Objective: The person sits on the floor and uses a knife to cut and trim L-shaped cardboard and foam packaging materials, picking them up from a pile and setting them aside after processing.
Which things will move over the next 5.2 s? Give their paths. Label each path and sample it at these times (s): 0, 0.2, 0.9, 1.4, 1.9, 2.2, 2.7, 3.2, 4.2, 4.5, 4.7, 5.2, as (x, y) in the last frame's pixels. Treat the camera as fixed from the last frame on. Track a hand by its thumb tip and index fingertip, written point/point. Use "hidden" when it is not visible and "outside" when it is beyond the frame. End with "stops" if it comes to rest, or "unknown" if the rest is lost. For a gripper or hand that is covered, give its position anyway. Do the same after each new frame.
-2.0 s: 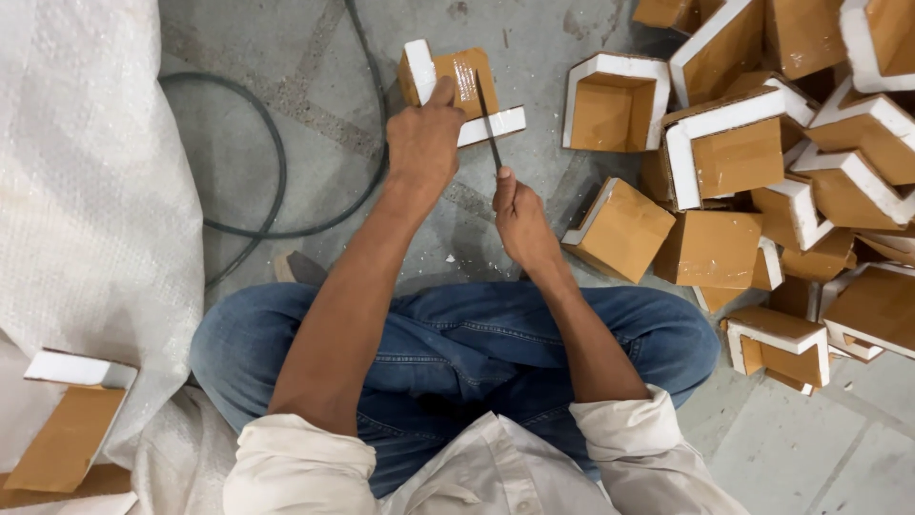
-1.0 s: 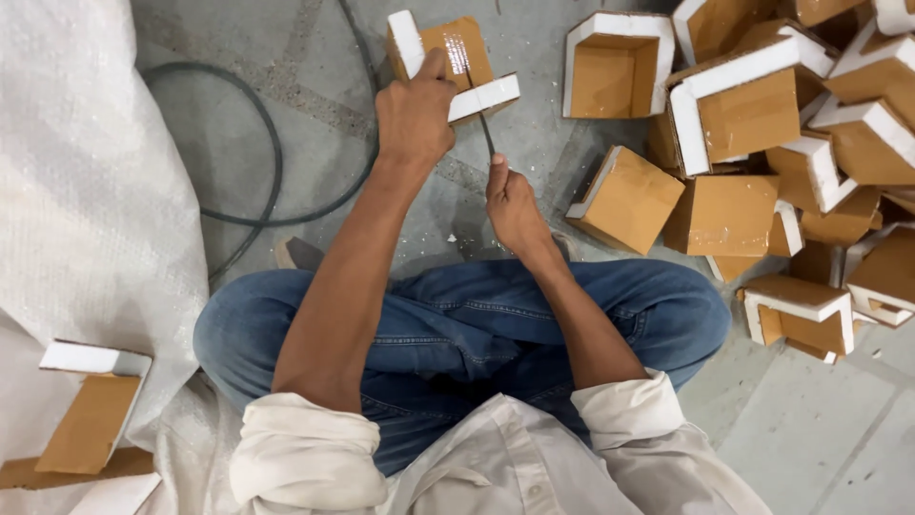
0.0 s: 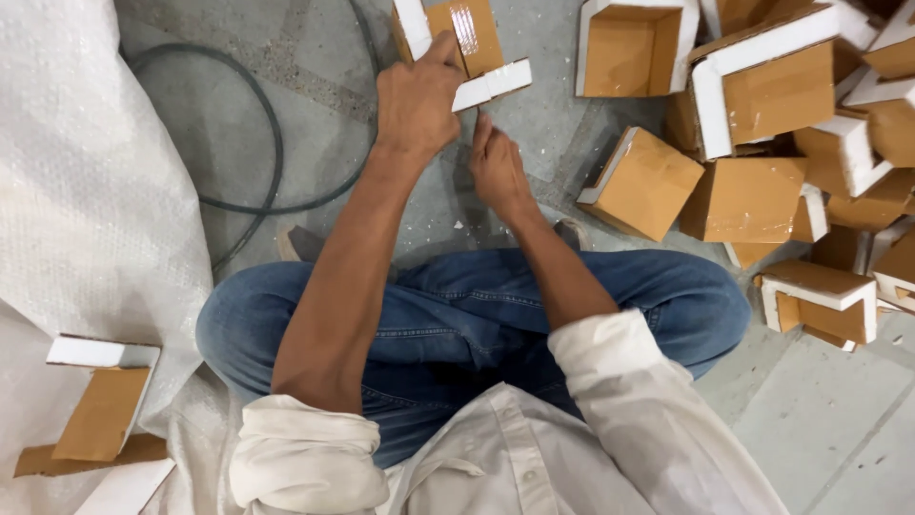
knife with worn handle: (476, 103) (474, 97) (484, 131) (477, 90) (474, 120) (484, 152) (490, 192) stops
cardboard and foam corner piece: (460, 46) (461, 41) (439, 57) (434, 40) (420, 28) (422, 31) outside (576, 106) (467, 68) (421, 63) (421, 68) (447, 99)
L-shaped cardboard and foam strip: hidden hidden hidden hidden hidden hidden hidden hidden (629, 143) (529, 191) (591, 115) (69, 493)
left hand: (450, 100)/(452, 89) (455, 102)/(452, 87) (432, 106)/(411, 51) (412, 80)/(384, 27) (391, 62)/(381, 18) (393, 49)/(378, 20) (431, 96)/(431, 51) (493, 177)/(514, 165) (494, 156)/(468, 111) (466, 122)/(436, 86) (471, 123)/(434, 78) (476, 144)/(451, 100)
right hand: (482, 117)/(475, 145) (479, 113)/(472, 127) (489, 144)/(493, 168) (483, 98)/(489, 128) (478, 134)/(490, 155) (496, 178)/(505, 198) (528, 153)/(541, 149) (584, 122)/(569, 110) (600, 155)/(594, 139) (541, 178)/(572, 151) (586, 121)/(583, 118) (318, 410)/(256, 323)

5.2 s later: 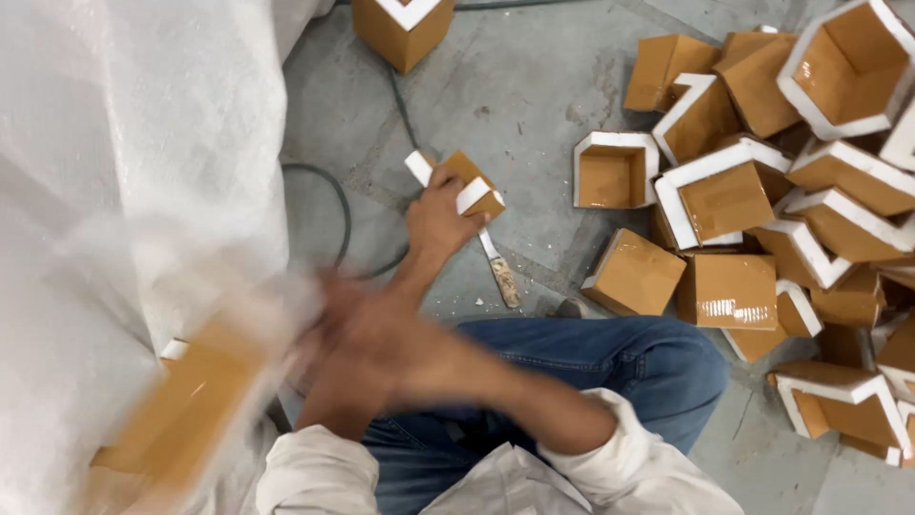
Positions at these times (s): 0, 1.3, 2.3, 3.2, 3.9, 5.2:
knife with worn handle: (496, 263) (496, 263) (473, 202) (493, 246) (548, 214) (497, 196)
cardboard and foam corner piece: (463, 185) outside hidden hidden hidden hidden
cardboard and foam corner piece: (403, 29) (403, 29) (403, 29) (409, 119) (432, 151) (428, 156)
left hand: (485, 216)/(467, 186) (511, 249)/(526, 198) (500, 262)/(503, 258) (466, 209)/(463, 165) (453, 183)/(458, 169) (476, 213)/(432, 124)
right hand: (355, 368)/(320, 306) outside (472, 37)/outside (499, 191)/(500, 158) (539, 230)/(549, 232) (519, 208)/(516, 245)

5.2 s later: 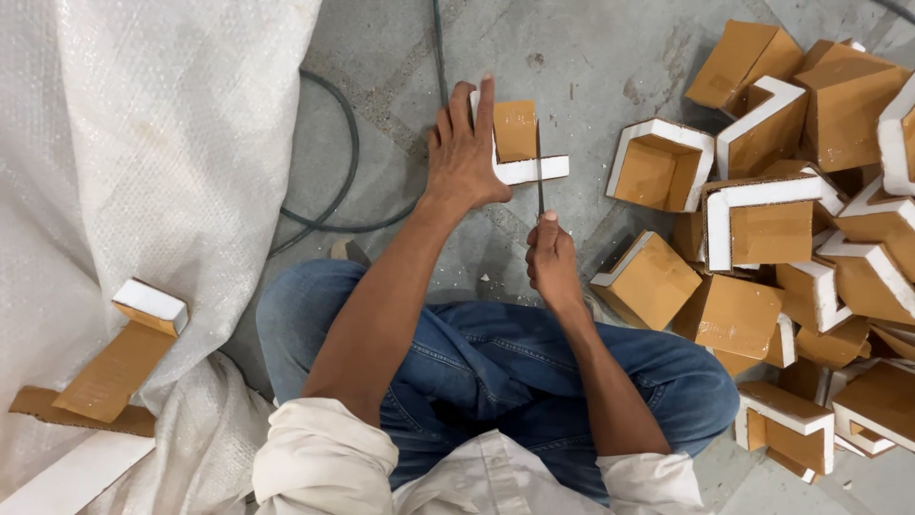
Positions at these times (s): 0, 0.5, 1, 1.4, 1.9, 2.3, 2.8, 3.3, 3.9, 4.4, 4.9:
knife with worn handle: (540, 193) (540, 195) (540, 195) (536, 191) (536, 175) (559, 156) (561, 150) (528, 184) (518, 154) (519, 190) (522, 187)
cardboard and foam corner piece: (515, 137) (519, 140) (517, 140) (517, 141) (509, 134) (510, 114) (509, 111) (491, 108) (493, 124) (496, 127) (501, 127)
left hand: (500, 199)/(487, 82) (503, 196)/(482, 81) (501, 199)/(483, 80) (502, 197)/(486, 81) (507, 184)/(491, 74) (521, 165)/(518, 130) (522, 165)/(506, 139) (493, 151)/(484, 114) (482, 173)/(481, 159) stops
right hand: (552, 211)/(532, 247) (554, 214)/(535, 251) (556, 217)/(540, 259) (551, 212)/(534, 257) (534, 195)/(530, 206) (555, 169)/(534, 201) (556, 164)/(537, 194) (527, 211)/(518, 225) (522, 167)/(508, 200) (524, 210)/(511, 238) (524, 210)/(512, 235)

